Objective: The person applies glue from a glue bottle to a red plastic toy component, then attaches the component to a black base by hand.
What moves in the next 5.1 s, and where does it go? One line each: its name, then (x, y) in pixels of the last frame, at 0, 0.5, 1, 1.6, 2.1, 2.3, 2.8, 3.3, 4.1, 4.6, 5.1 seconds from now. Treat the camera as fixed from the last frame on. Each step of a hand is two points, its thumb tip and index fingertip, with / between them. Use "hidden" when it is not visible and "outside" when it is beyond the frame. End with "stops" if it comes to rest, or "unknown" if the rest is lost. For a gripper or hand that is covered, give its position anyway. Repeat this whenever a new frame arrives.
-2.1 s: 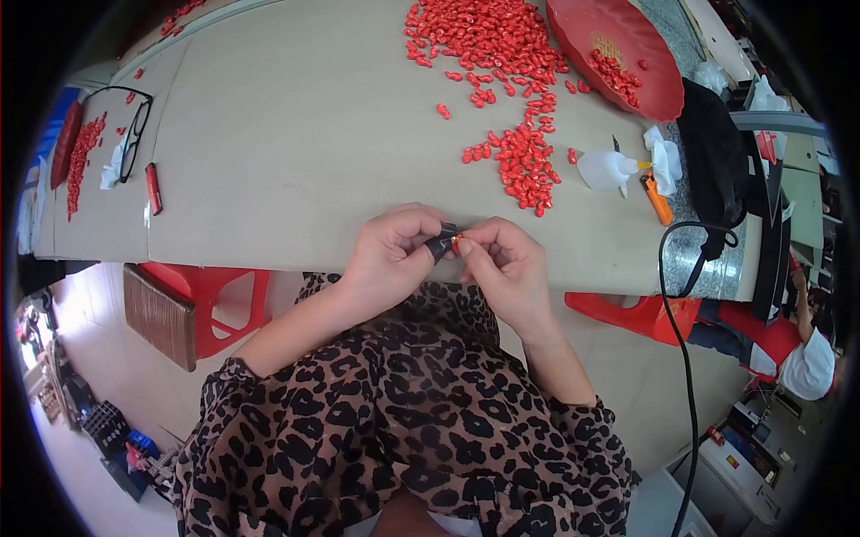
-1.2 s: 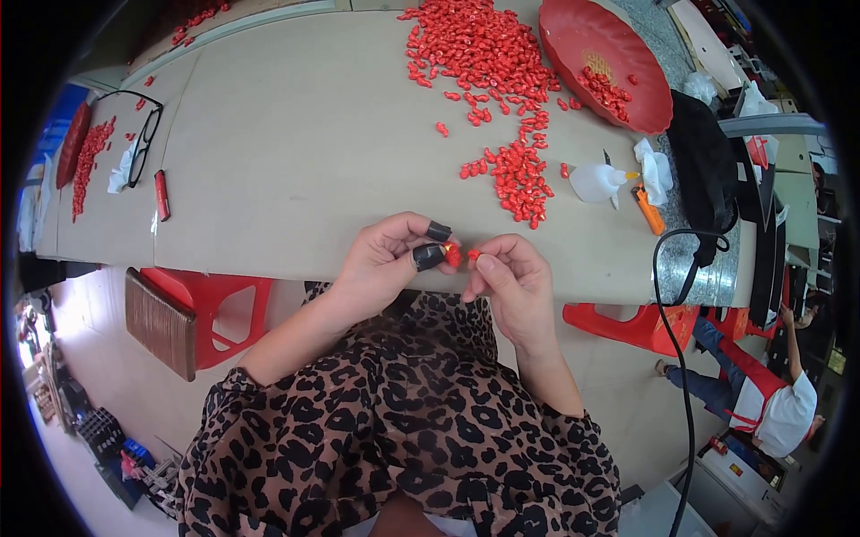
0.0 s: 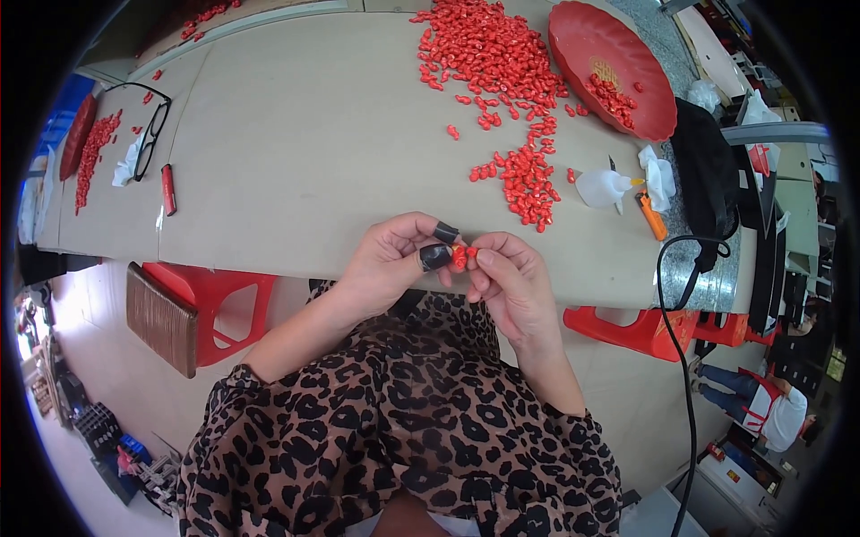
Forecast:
left hand: (447, 254)/(452, 245) (448, 255)/(460, 247) (448, 261)/(457, 247) (445, 266)/(456, 257) (444, 265)/(453, 269) (437, 264)/(450, 267) (437, 262)/(449, 266) (438, 262)/(448, 268) (433, 266)/(453, 263) stops
right hand: (486, 252)/(479, 249) (485, 261)/(478, 251) (481, 266)/(476, 256) stops

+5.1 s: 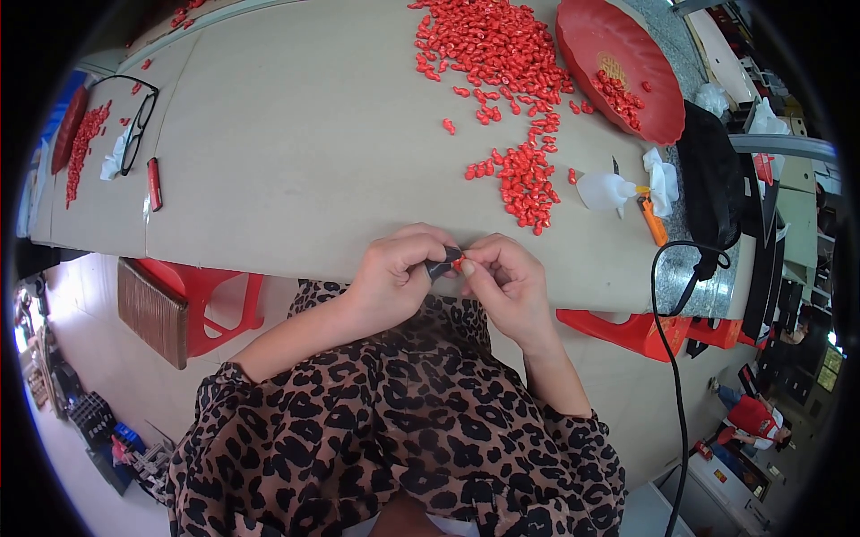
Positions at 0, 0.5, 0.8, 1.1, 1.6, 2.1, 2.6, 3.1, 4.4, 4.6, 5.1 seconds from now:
red plastic toy component: (458, 264) (461, 256) (459, 258) (460, 259) (458, 263) (456, 262) (457, 255) (462, 248) (459, 257) (464, 253) (464, 251)
left hand: (424, 263)/(446, 263) (443, 261)/(458, 251) (443, 266)/(458, 257) (446, 268)/(454, 263) (445, 269)/(454, 266) (433, 268)/(453, 264) (442, 257)/(456, 256) (450, 254)/(463, 239) (444, 264)/(457, 258) (444, 261)/(460, 255) (446, 259)/(465, 248)
right hand: (471, 267)/(467, 265) (475, 267)/(473, 249) (474, 268)/(472, 255) (478, 271)/(473, 257) (475, 270)/(470, 263) (470, 273)/(467, 261) (471, 264)/(467, 254) (482, 251)/(472, 248) (473, 252)/(468, 253) (479, 254)/(473, 251) (480, 260)/(478, 247)

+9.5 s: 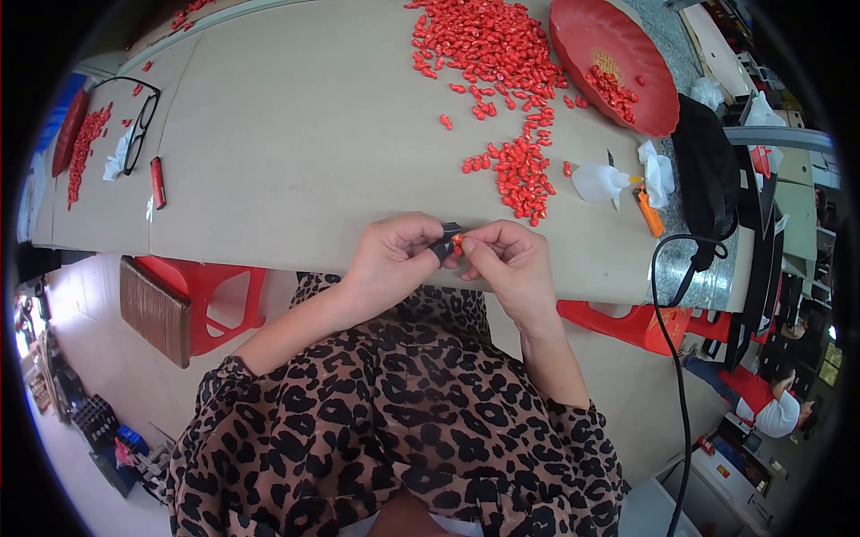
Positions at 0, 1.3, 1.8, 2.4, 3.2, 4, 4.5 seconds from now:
small red plastic toy part: (461, 239) (694, 120) hidden hidden hidden hidden hidden
left hand: (442, 252)/(457, 242) (396, 140)/(412, 123) outside outside outside outside (406, 184)/(419, 173)
right hand: (470, 241)/(467, 243) (696, 129)/(695, 128) (667, 134)/(666, 131) (654, 137)/(653, 134) (648, 140)/(648, 137) (656, 142)/(655, 141) (680, 131)/(679, 125)

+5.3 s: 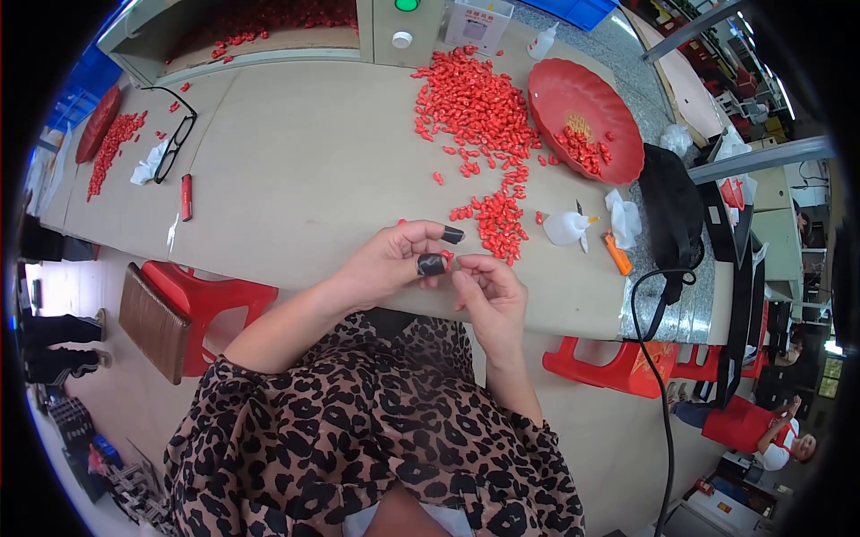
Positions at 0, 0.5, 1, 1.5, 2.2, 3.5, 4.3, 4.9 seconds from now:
white glue bottle with yellow nozzle: (564, 227) (564, 227) (562, 223) (557, 267) (518, 279) hidden hidden (512, 281)
left hand: (444, 258)/(456, 250) (447, 280)/(454, 261) (438, 269)/(442, 251) (439, 275)/(444, 257) (431, 274)/(443, 261) stops
right hand: (460, 281)/(464, 258) (471, 282)/(476, 266) (556, 234)/(583, 226) (574, 277)/(574, 253) (524, 279)/(534, 264) unknown

